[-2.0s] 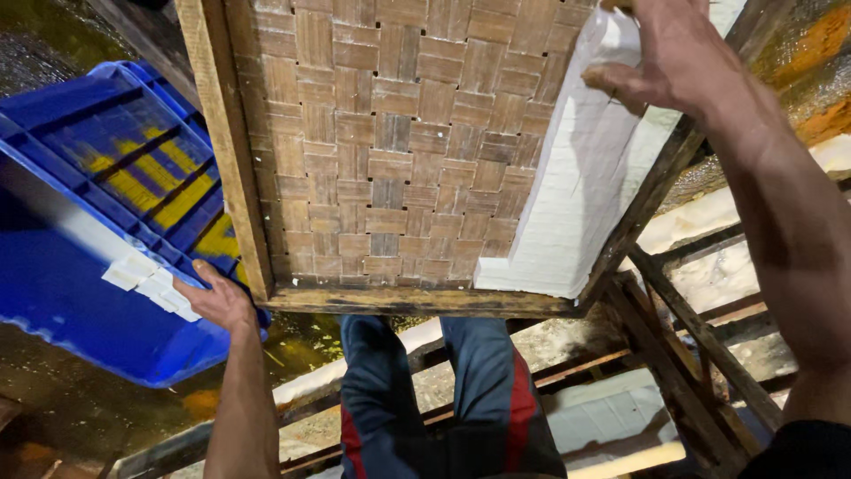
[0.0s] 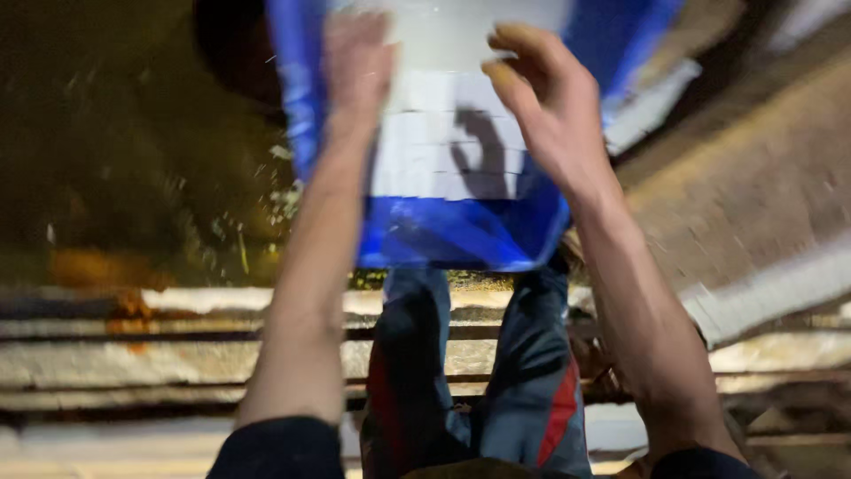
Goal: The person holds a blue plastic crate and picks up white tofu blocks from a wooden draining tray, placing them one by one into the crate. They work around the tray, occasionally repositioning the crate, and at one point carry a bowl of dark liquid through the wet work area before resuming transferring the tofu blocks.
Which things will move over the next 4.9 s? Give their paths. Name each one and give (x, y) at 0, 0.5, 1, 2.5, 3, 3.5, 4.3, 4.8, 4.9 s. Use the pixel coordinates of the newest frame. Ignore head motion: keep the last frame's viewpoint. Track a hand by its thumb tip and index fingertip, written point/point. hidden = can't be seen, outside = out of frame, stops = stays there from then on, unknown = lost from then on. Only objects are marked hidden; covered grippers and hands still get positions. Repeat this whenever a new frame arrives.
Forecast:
stack of white tofu blocks: hidden hidden (774, 250) (719, 255) (423, 78) hidden hidden hidden hidden
stack of white tofu blocks: hidden hidden hidden hidden hidden hidden (701, 277) (639, 285) (645, 288)
right hand: (495, 65)/(500, 22) (821, 228)/(847, 204) (769, 251)/(778, 227) (721, 275)/(721, 217) (403, 32)/(426, 39) (657, 183)/(675, 146) (686, 284)/(696, 264) (630, 300)/(654, 266) (635, 302)/(657, 272)

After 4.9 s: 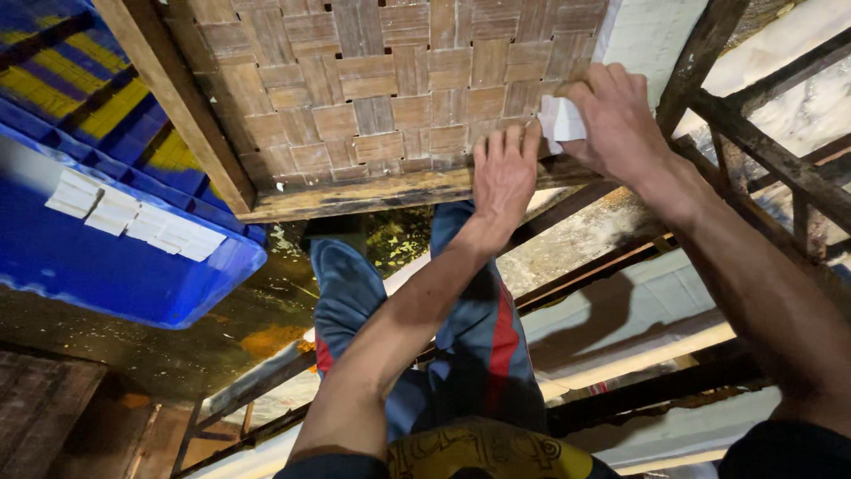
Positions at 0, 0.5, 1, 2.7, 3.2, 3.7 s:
stack of white tofu blocks: (564, 120) (516, 151) (448, 144) hidden hidden hidden
left hand: (524, 152)/(528, 116) (490, 121)/(510, 111) (418, 127)/(430, 104) (201, 43)/(153, 28) (131, 161)/(113, 163) (220, 170)/(165, 199)
right hand: (564, 145)/(565, 87) (517, 185)/(548, 120) (569, 141)/(571, 115) outside unknown

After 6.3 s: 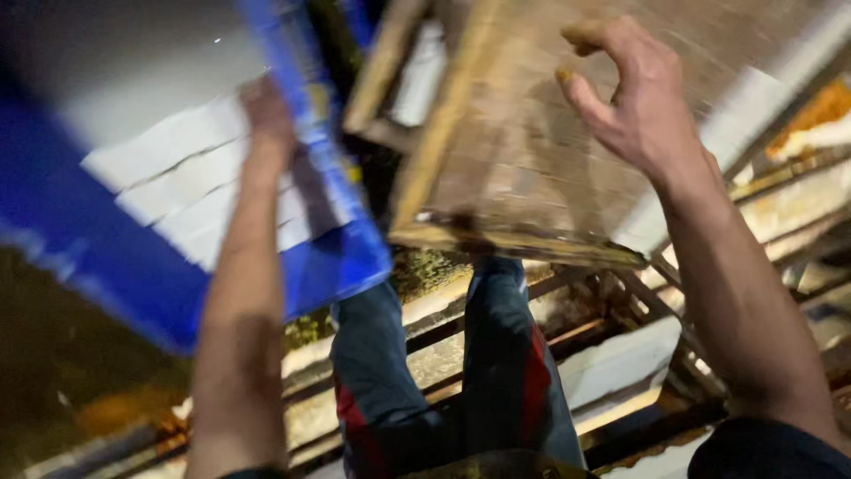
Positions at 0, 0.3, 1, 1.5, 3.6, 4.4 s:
stack of white tofu blocks: hidden hidden (658, 147) (662, 172) hidden hidden
left hand: (314, 94)/(300, 40) (222, 129)/(164, 113) (264, 189)/(190, 203) (267, 190)/(189, 202) (125, 115)/(102, 84) (203, 152)/(134, 150)
right hand: (571, 76)/(573, 33) (714, 87)/(734, 50) (643, 167)/(659, 122) (654, 190)/(654, 148) (525, 140)/(531, 110) (608, 210)/(614, 194)

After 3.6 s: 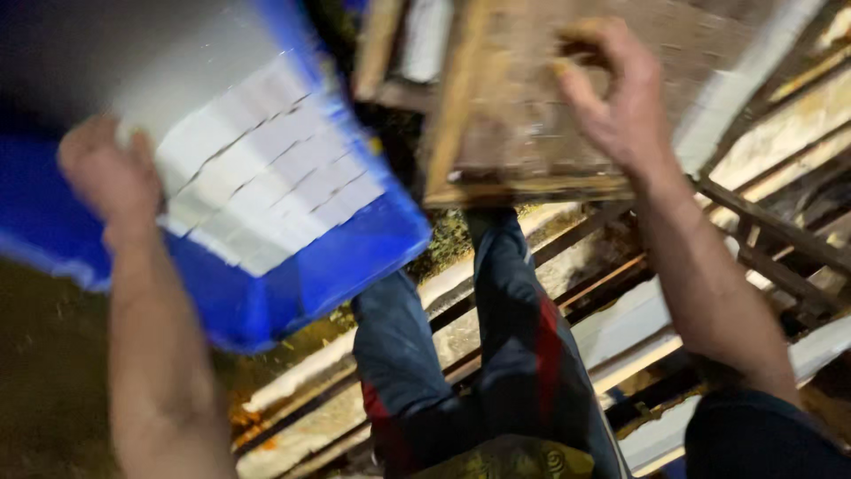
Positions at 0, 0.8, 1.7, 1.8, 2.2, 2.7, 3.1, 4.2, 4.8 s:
stack of white tofu blocks: hidden (674, 119) (646, 90) (655, 93) (655, 93) (652, 91) (524, 92) hidden hidden
left hand: (136, 133)/(106, 105) (221, 155)/(155, 166) (221, 146)/(151, 164) (224, 146)/(152, 163) (231, 147)/(164, 163) (263, 142)/(205, 153) (387, 108)/(314, 106) (201, 55)/(189, 35) (313, 174)/(245, 185)
right hand: (556, 68)/(558, 33) (647, 133)/(651, 115) (620, 124)/(645, 74) (623, 127)/(654, 77) (607, 181)/(614, 162) (617, 119)/(639, 75) (521, 123)/(507, 68) (427, 8)/outside unknown

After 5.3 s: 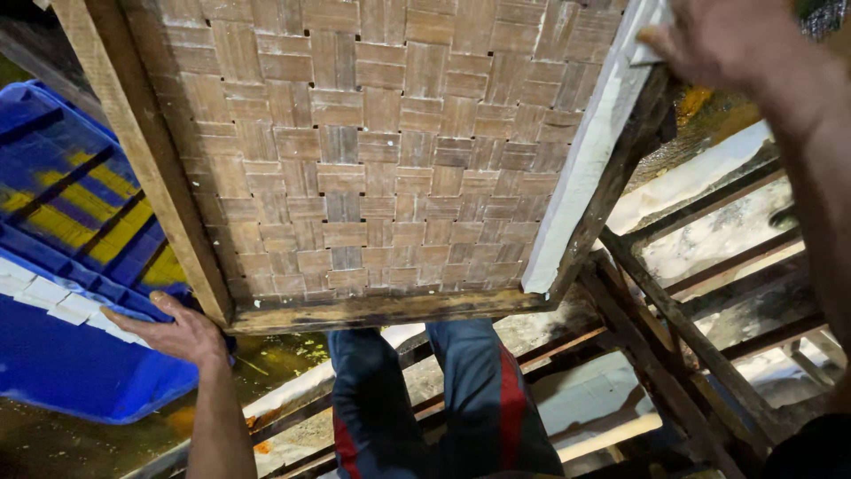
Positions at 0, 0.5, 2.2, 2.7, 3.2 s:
stack of white tofu blocks: (652, 37) (637, 79) hidden hidden hidden
right hand: (647, 44)/(659, 0) (621, 96)/(623, 24) unknown

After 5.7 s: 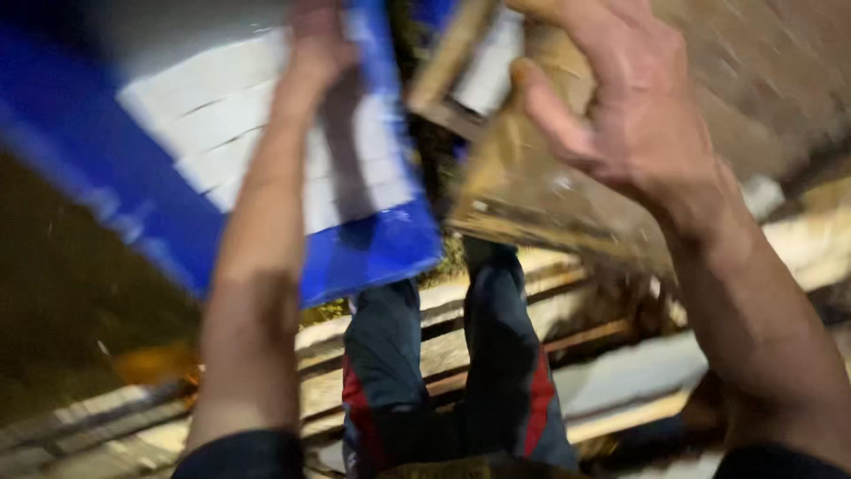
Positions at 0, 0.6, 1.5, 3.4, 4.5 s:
wooden tray with woven bamboo base: (691, 106) (691, 106) (691, 106) (691, 106) (710, 119)
stack of white tofu blocks: hidden (702, 211) (602, 235) hidden hidden
left hand: (361, 3)/outside (172, 67)/(124, 44) (595, 217)/(601, 208) (329, 157)/(336, 128) (430, 244)/(413, 204)
right hand: (545, 75)/(542, 24) (692, 211)/(711, 196) (643, 247)/(664, 222) (187, 6)/outside (704, 251)/(714, 222)

